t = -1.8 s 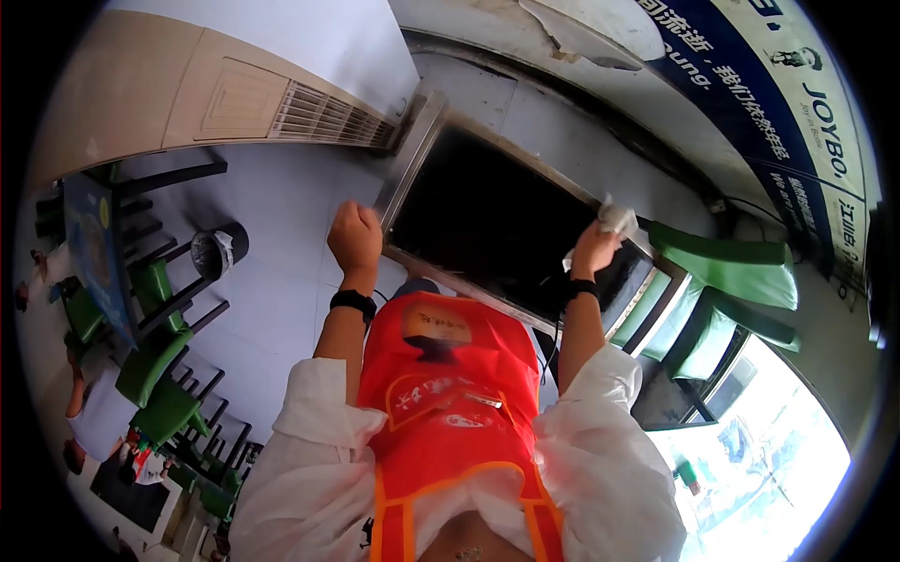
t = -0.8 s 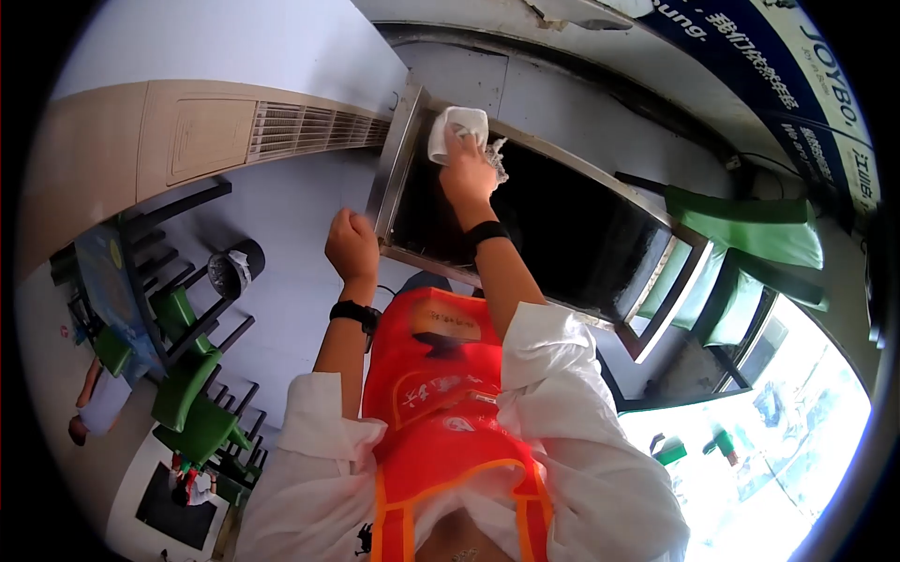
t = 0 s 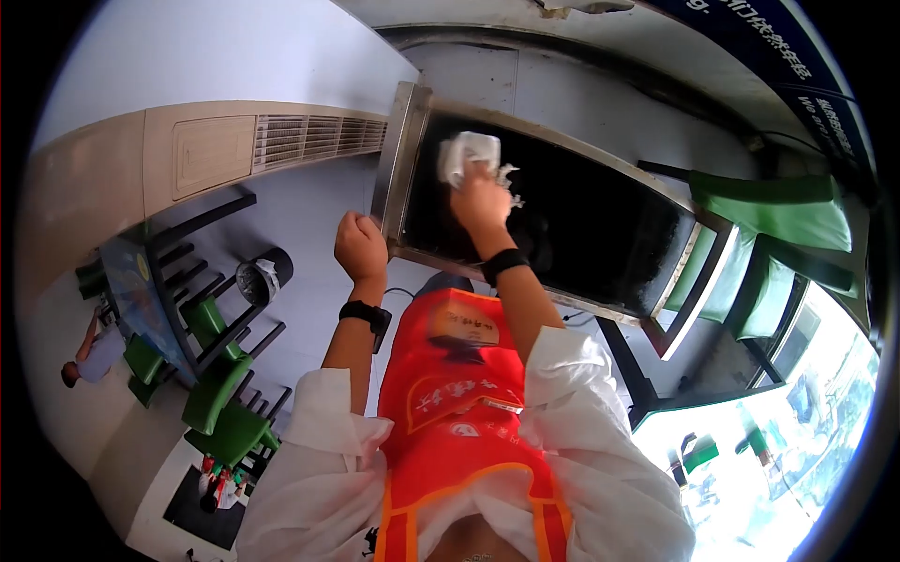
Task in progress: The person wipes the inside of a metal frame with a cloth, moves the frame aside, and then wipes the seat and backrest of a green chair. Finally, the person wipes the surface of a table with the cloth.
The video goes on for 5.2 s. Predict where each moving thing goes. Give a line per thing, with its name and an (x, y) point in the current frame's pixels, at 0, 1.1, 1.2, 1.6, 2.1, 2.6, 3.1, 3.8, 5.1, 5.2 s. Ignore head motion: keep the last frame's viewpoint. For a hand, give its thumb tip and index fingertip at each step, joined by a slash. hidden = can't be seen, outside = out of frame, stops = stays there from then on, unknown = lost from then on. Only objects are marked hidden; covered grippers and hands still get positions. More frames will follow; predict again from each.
white cleaning cloth: (471, 156) (492, 216) (513, 164) (510, 251) (522, 259) (602, 276) (648, 271) (683, 227) (634, 425) (634, 414)
metal frame rack with black shelf: (546, 218) (496, 217) (489, 222) (501, 225) (519, 227) (569, 223) (571, 223) (561, 217) (599, 254) (594, 247)
left hand: (360, 219)/(362, 222) (363, 218)/(366, 223) (362, 219)/(366, 223) (365, 217)/(367, 223) (363, 220)/(366, 225) (354, 220)/(358, 223) (351, 217)/(354, 221) (346, 218)/(351, 221) (447, 187)/(444, 174) (432, 194)/(424, 181)
right hand: (462, 188)/(468, 162) (497, 240)/(486, 208) (504, 197)/(505, 168) (509, 276)/(514, 252) (510, 283)/(524, 262) (580, 292)/(590, 291) (628, 280)/(645, 271) (661, 235)/(679, 227) (646, 425)/(645, 413) (650, 415)/(647, 402)

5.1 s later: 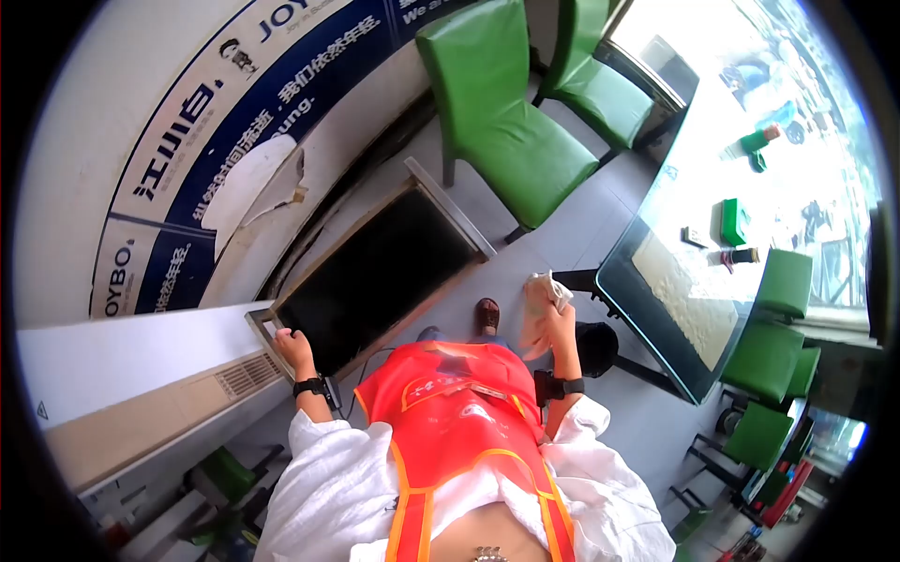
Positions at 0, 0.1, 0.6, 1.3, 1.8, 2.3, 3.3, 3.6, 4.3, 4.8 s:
white cleaning cloth: (540, 309) (539, 304) (472, 210) (457, 228) (403, 189) (339, 163) (510, 135) (536, 155) (526, 183) (569, 157)
metal frame rack with black shelf: (377, 278) (374, 281) (379, 288) (384, 286) (356, 287) (334, 284) (368, 190) stops
left hand: (293, 335)/(287, 332) (294, 343)/(286, 342) (275, 363)/(280, 371) (260, 347)/(280, 345) (255, 374)/(272, 367) (258, 393)/(275, 383) (485, 123)/(492, 131) (499, 141)/(500, 139) (427, 14)/(423, 20) (428, 11)/(416, 14)
right hand: (543, 297)/(540, 292) (545, 288)/(541, 285) (461, 204)/(468, 216) (459, 194)/(460, 207) (391, 170)/(410, 178) (327, 165)/(339, 165) (522, 124)/(510, 141) (549, 156)/(541, 163) (520, 195)/(520, 188) (569, 169)/(570, 156)

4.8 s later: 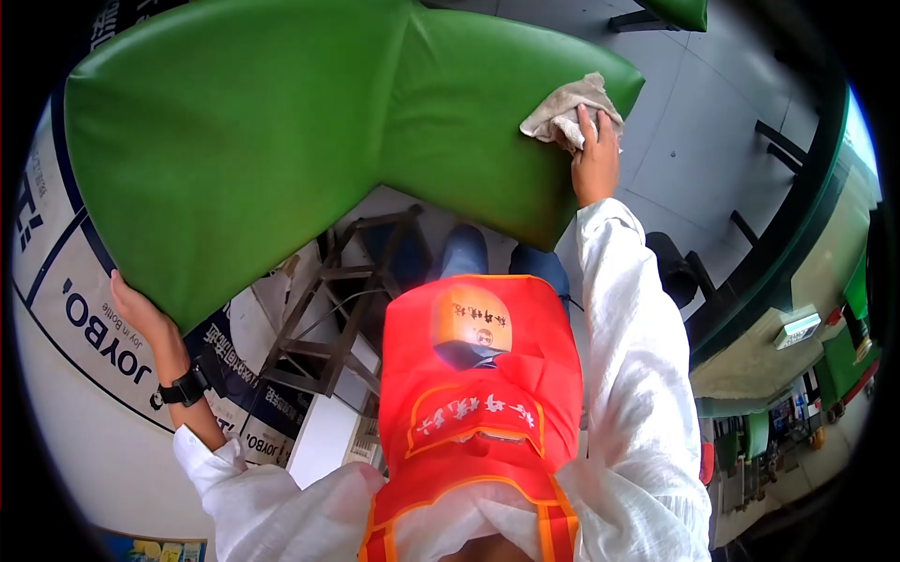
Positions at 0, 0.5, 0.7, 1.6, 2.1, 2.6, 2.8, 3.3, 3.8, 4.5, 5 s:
white cleaning cloth: (571, 114) (467, 192) (549, 114) (518, 36) (523, 52) (558, 21) (599, 35) (485, 34) (545, 15) (581, 17) (570, 49)
left hand: (116, 276)/(121, 262) (117, 282)/(132, 275) (118, 284)/(132, 286) (122, 323)/(124, 303) (479, 81)/(480, 51) (556, 53)/(555, 13) (616, 56)/(627, 35) (430, 58)/(439, 37) (486, 16)/(486, 6) (540, 4)/outside (498, 43)/(498, 14)
right hand: (577, 145)/(573, 113) (489, 218)/(473, 196) (557, 152)/(549, 125) (536, 70)/(530, 38) (494, 95)/(497, 59) (550, 66)/(557, 43) (598, 60)/(612, 52) (490, 66)/(498, 53) (592, 22)/(597, 18) (651, 56)/(674, 41) (510, 33)/(520, 11)

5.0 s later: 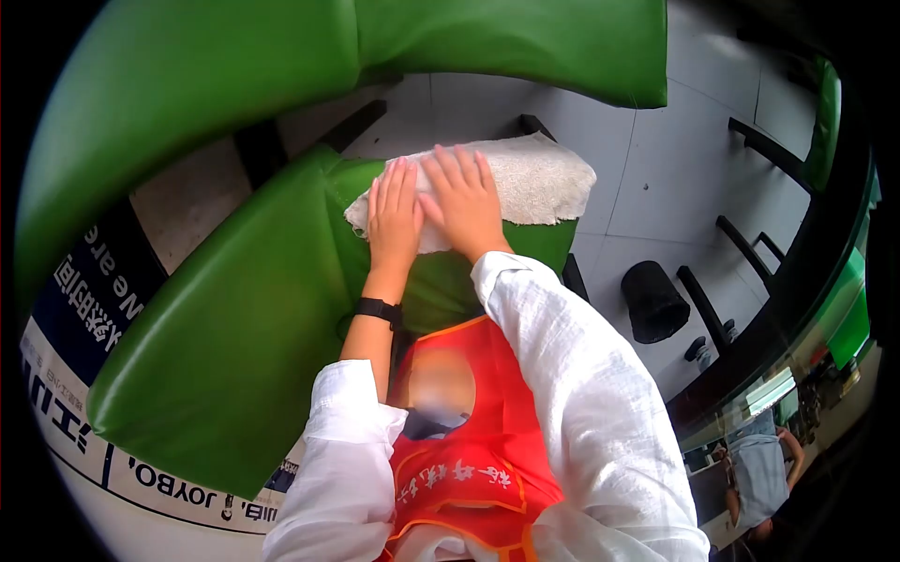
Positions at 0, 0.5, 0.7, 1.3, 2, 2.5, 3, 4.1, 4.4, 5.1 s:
white cleaning cloth: (499, 185) (469, 187) (430, 186) (409, 262) (389, 209) (384, 280) (200, 487) (238, 504) (233, 490) (217, 477)
left hand: (421, 200)/(412, 166) (443, 195)/(437, 182) (383, 200)/(378, 193) (403, 323)/(380, 292) (389, 236)/(353, 204) (416, 316)/(377, 279) (227, 504)/(188, 494) (285, 527)/(257, 517) (254, 561)/(249, 555) outside
right hand: (429, 192)/(432, 158) (519, 170)/(531, 146) (436, 193)/(437, 159) (401, 298)/(377, 277) (366, 223)/(355, 202) (387, 296)/(383, 284) (200, 487)/(179, 477) (243, 505)/(226, 493) (238, 496)/(227, 485) (158, 488)/(149, 468)

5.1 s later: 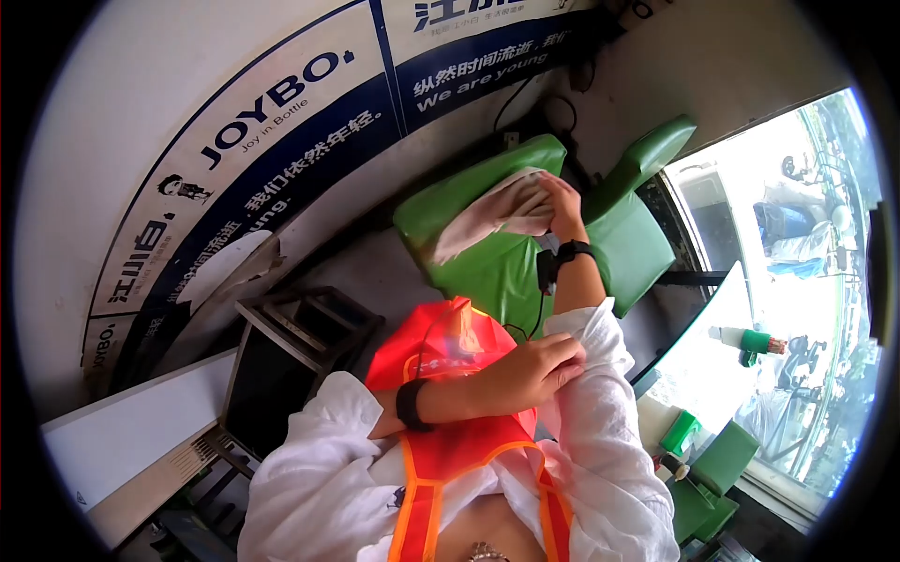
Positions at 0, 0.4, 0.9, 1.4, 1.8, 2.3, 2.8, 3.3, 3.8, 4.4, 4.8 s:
white cleaning cloth: (496, 214) (500, 242) (505, 280) (458, 253) (503, 199) (450, 200) (526, 189) (435, 207) (462, 183) (418, 225) (441, 261)
left hand: (578, 378)/(576, 369) (673, 516)/(671, 508) (565, 492)/(588, 490) (440, 264)/(441, 245) (475, 221)/(466, 226) (415, 230)/(417, 233) (501, 190)/(502, 195) (368, 257)/(373, 256) (447, 203)/(441, 180) (390, 253)/(387, 247) (427, 289)/(424, 289)
right hand: (544, 181)/(541, 175) (606, 232)/(603, 227) (545, 269)/(545, 263) (472, 252)/(464, 245) (551, 155)/(553, 153) (476, 156)/(481, 157) (543, 129)/(545, 116) (417, 212)/(420, 188) (482, 167)/(490, 154) (417, 207)/(430, 204) (444, 260)/(453, 258)

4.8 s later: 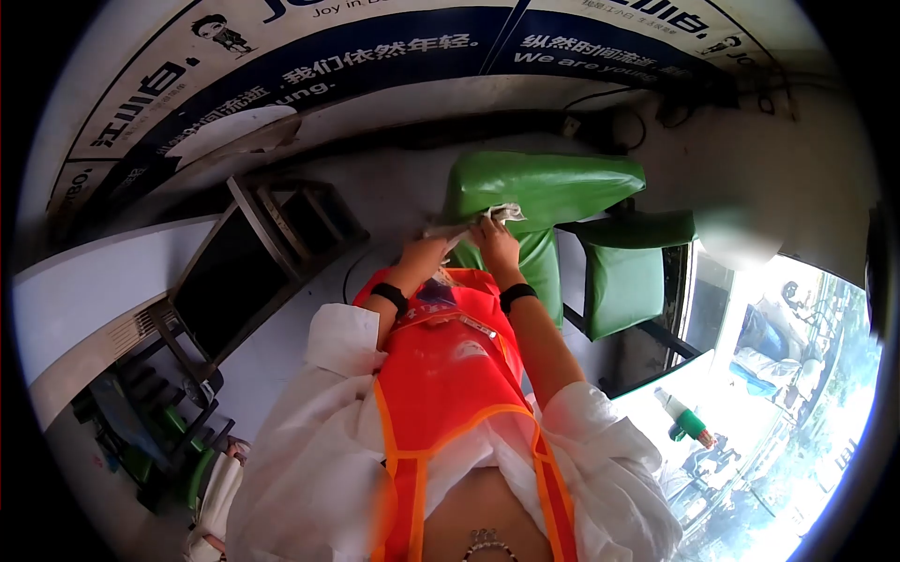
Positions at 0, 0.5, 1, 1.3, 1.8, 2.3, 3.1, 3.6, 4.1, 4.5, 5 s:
white cleaning cloth: (475, 225) (472, 309) (496, 292) (538, 236) (437, 274) (534, 264) (532, 248) (467, 253) (527, 242) (455, 243) (551, 227)
left hand: (449, 247)/(444, 245) (452, 291)/(450, 289) (477, 288)/(475, 280) (509, 241)/(512, 233) (426, 300)/(426, 292) (511, 278)/(512, 276) (530, 260)/(532, 254) (453, 284)/(448, 283) (505, 240)/(507, 233) (451, 249)/(447, 246) (530, 233)/(544, 229)
right hand: (479, 227)/(487, 228) (492, 308)/(492, 317) (525, 281)/(523, 289) (556, 238)/(560, 241) (439, 276)/(441, 270) (538, 259)/(539, 264) (552, 235)/(557, 238) (468, 244)/(468, 243) (536, 247)/(538, 243) (464, 238)/(460, 239) (562, 229)/(564, 231)

